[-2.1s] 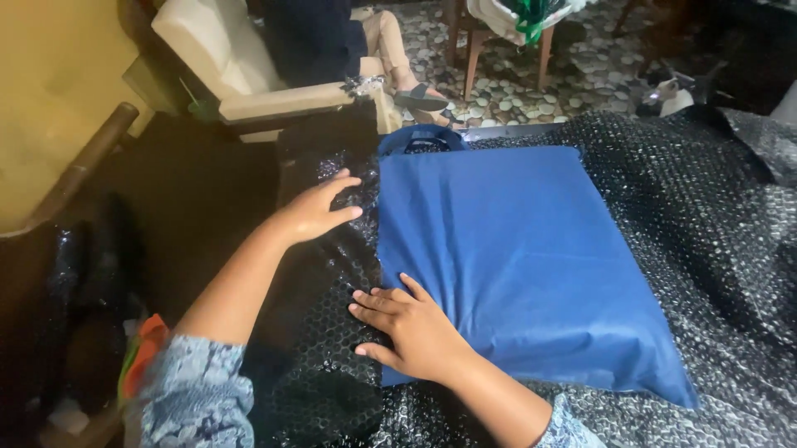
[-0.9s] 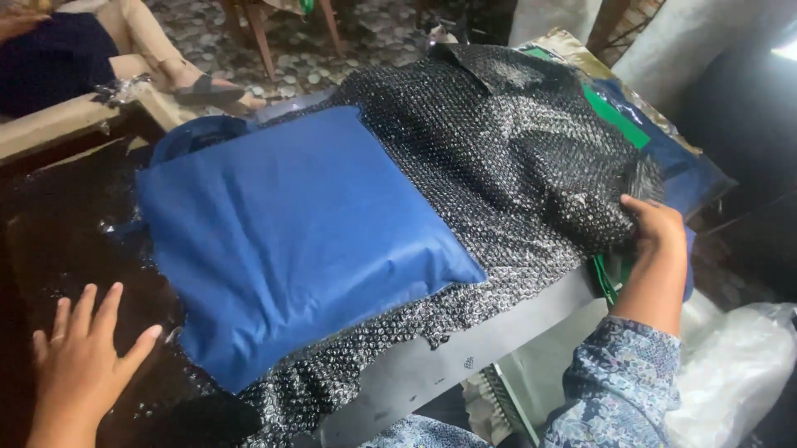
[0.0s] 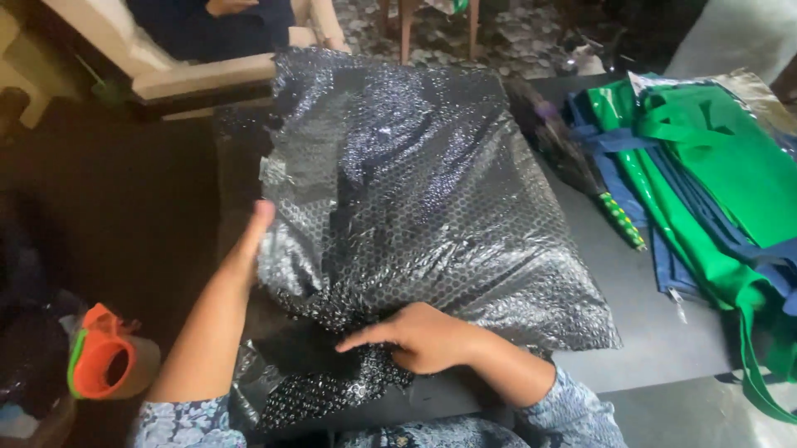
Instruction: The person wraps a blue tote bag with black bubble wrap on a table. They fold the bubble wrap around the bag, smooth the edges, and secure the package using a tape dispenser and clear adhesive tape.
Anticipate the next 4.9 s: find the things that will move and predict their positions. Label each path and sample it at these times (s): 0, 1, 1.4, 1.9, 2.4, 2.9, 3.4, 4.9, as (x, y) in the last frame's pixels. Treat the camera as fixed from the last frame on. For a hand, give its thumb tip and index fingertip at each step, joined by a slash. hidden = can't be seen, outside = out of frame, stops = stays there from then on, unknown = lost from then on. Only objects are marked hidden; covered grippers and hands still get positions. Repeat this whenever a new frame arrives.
black bubble wrap sheet: (430, 212) (400, 258) (402, 241) (378, 249) (392, 222) (409, 221) (406, 213) (410, 181)
left hand: (289, 215)/(301, 213) (273, 235)/(289, 207) (269, 237)/(287, 220) (272, 243)/(292, 227) (263, 213)/(272, 185) (280, 240)/(287, 197) (228, 193)/(236, 164) (312, 175)/(306, 156)
right hand: (396, 350)/(342, 352) (410, 384)/(378, 398) outside (332, 216)/(320, 188) (315, 179)/(313, 171) (293, 185)/(292, 178) (270, 230)/(278, 180) (516, 213)/(524, 154)

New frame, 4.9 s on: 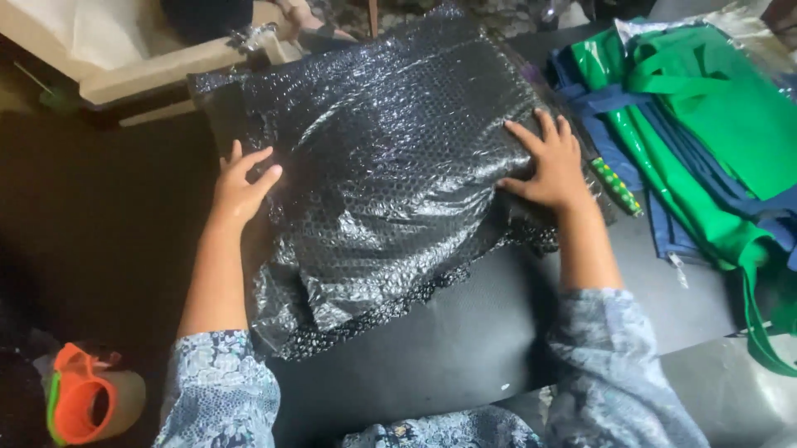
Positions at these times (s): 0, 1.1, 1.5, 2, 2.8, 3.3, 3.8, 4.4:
black bubble wrap sheet: (386, 168) (402, 164) (401, 179) (390, 187) (410, 208) stops
orange tape dispenser: (90, 396) (90, 396) (94, 381) (141, 380) (435, 353) (438, 351) stops
left hand: (279, 171)/(270, 150) (181, 235)/(139, 202) (145, 391)/(38, 398) (128, 406)/(126, 409) (439, 410)/(421, 381) (440, 418)/(427, 383) (445, 420)/(432, 389) (446, 415)/(425, 389)
right hand: (505, 189)/(508, 124) (384, 295)/(370, 246) (380, 299)/(366, 271) (385, 286)/(374, 268) (467, 335)/(479, 311) (464, 328)/(472, 332) (471, 332)/(477, 344) (469, 366)/(493, 360)

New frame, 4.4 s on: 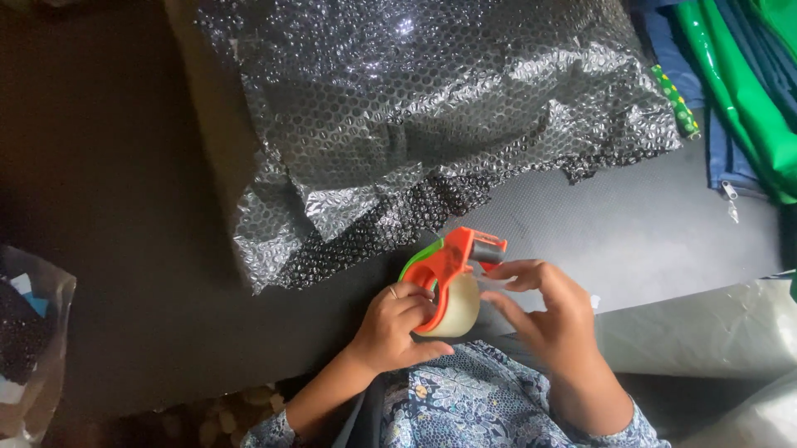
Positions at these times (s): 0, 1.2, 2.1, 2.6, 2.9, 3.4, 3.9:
orange tape dispenser: (448, 281) (442, 322) (432, 338) (434, 346) (422, 363) (141, 312) (145, 316)
strip of clear tape: (493, 287) (484, 268) (472, 282) (474, 287) (465, 273) (493, 226) outside
left hand: (453, 350)/(430, 323) (437, 393)/(404, 358) (443, 407)/(410, 383) (444, 413)/(401, 391) (430, 421)/(400, 402) (196, 330)/(159, 371) (162, 202)/(147, 163)
right hand: (482, 300)/(510, 295) (480, 255)/(498, 253) (467, 272)/(487, 275) (468, 278)/(494, 277) (461, 272)/(486, 276) (495, 276)/(498, 269) (325, 62)/outside

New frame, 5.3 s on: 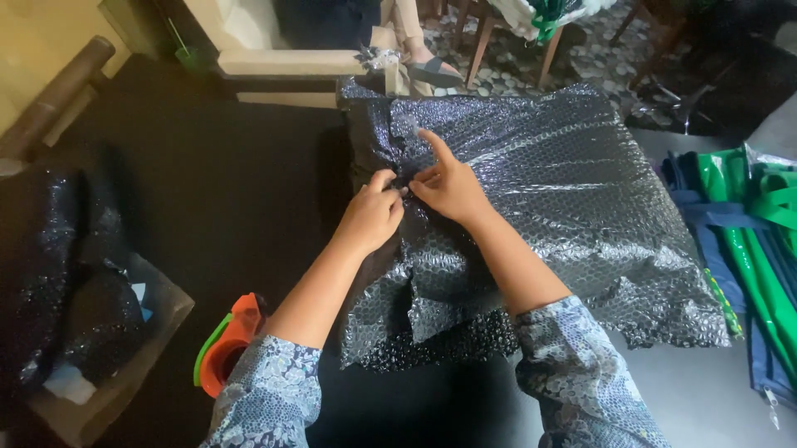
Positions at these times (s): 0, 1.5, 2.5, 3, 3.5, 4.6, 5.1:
black bubble wrap sheet: (523, 212) (521, 210) (524, 212) (524, 212) (522, 211) (506, 209) (497, 206)
strip of clear tape: (411, 128) (397, 160) (403, 157) (403, 161) (400, 168) hidden hidden
left hand: (399, 202)/(402, 199) (401, 204)/(402, 207) (405, 210)/(407, 202) (403, 212)/(409, 201) (403, 213)/(407, 201) (417, 311)/(431, 290) (464, 327)/(470, 308)
right hand: (414, 187)/(422, 130) (405, 174)/(398, 164) (415, 175)/(406, 151) (412, 176)/(407, 152) (422, 177)/(410, 145) (563, 344)/(549, 321) (520, 288)/(511, 274)

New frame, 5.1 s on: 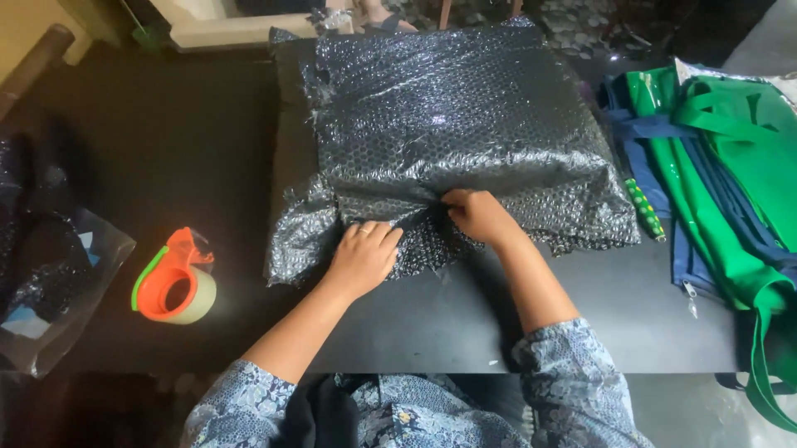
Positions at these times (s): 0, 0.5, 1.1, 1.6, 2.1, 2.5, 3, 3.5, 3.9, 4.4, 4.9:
black bubble wrap sheet: (436, 143) (433, 139) (434, 138) (432, 141) (423, 161) (436, 150) (413, 146) (434, 159) (444, 151) (440, 154) (419, 131)
blue tote bag: hidden hidden hidden hidden (331, 59) (336, 53) (300, 77) (323, 256) (378, 284) (387, 287) (422, 274)
left hand: (393, 248)/(397, 230) (381, 237)/(388, 221) (314, 167)/(289, 141) (307, 161)/(282, 138) (372, 271)/(337, 229) (293, 119)/(281, 98) (303, 149)/(275, 140) (487, 283)/(469, 245) (427, 182)/(430, 173) (291, 142)/(268, 143) (264, 209)/(227, 187)
right hand: (449, 211)/(442, 201) (539, 186)/(526, 181) (524, 180)/(537, 161) (508, 188)/(528, 168) (510, 175)/(540, 149) (380, 312)/(390, 247) (466, 282)/(447, 254) (529, 245)/(549, 208) (524, 266)/(567, 235) (533, 245)/(573, 203) (548, 196)/(580, 145)

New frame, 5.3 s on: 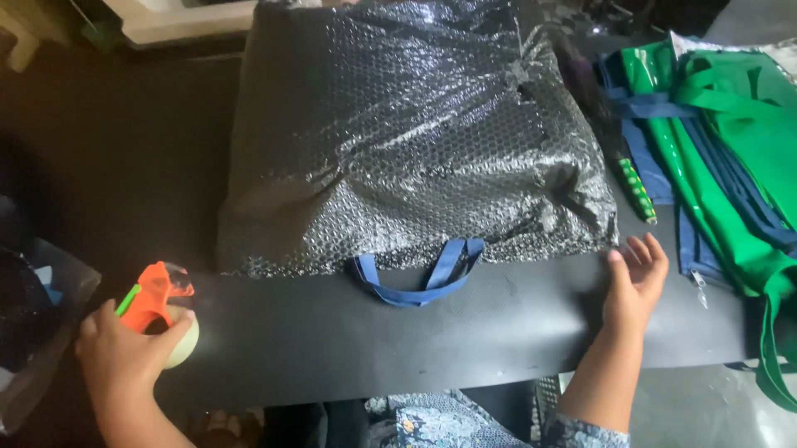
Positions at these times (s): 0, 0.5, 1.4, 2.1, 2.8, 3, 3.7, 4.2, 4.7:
orange tape dispenser: (156, 311) (307, 326) (458, 317) (462, 302) (456, 313) (458, 318) (455, 319) (455, 318) (461, 326)
strip of clear tape: hidden hidden hidden hidden (506, 344) (521, 345) (512, 279) (516, 277) (500, 282)
left hand: (190, 320)/(131, 314) (321, 384)/(288, 301) (457, 373)/(434, 282) (459, 360)/(439, 335) (459, 377)/(434, 346) (455, 378)/(432, 348) (441, 365)/(434, 348) (442, 367)/(443, 343) (451, 372)/(455, 348)
right hand: (610, 254)/(646, 236) (575, 274)/(583, 262) (488, 309)/(504, 285) (512, 304)/(516, 317) (518, 350)/(528, 353) (552, 349)/(556, 358) (520, 271)/(543, 273) (521, 275)/(545, 276) (488, 278)/(515, 271)

